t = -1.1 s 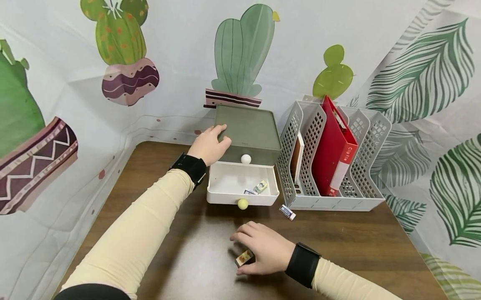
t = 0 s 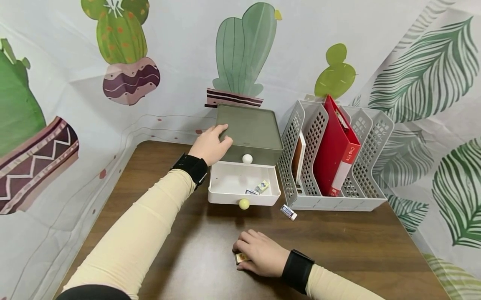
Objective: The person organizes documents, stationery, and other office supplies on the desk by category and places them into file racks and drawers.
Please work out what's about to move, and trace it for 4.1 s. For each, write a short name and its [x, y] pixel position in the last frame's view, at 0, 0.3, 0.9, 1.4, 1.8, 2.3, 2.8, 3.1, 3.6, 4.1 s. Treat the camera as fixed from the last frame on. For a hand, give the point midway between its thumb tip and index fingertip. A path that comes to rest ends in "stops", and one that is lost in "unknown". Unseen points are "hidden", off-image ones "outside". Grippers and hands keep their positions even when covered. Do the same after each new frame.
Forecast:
yellow eraser: [242, 258] [240, 257] [240, 243] [252, 201] [254, 178] [247, 185] stops
right hand: [232, 259] [234, 258] [236, 241] [246, 204] [248, 179] [244, 177] [256, 176] [272, 185] [273, 211] [274, 211]

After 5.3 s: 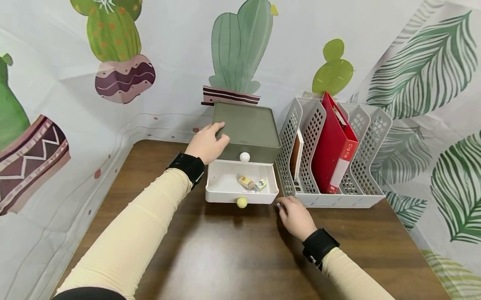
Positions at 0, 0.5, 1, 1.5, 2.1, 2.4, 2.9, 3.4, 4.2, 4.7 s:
blue and white eraser: [279, 205] [284, 199] hidden hidden hidden [261, 180] [265, 177] stops
white drawer with yellow-green knob: [242, 183] [242, 183] [242, 183] [242, 183] [242, 183] [242, 183] [242, 183] [242, 183] [240, 178] [240, 173]
right hand: [275, 204] [278, 198] [272, 173] [256, 172] [252, 173] [250, 170] [264, 176] [262, 177] [261, 171] [260, 165]

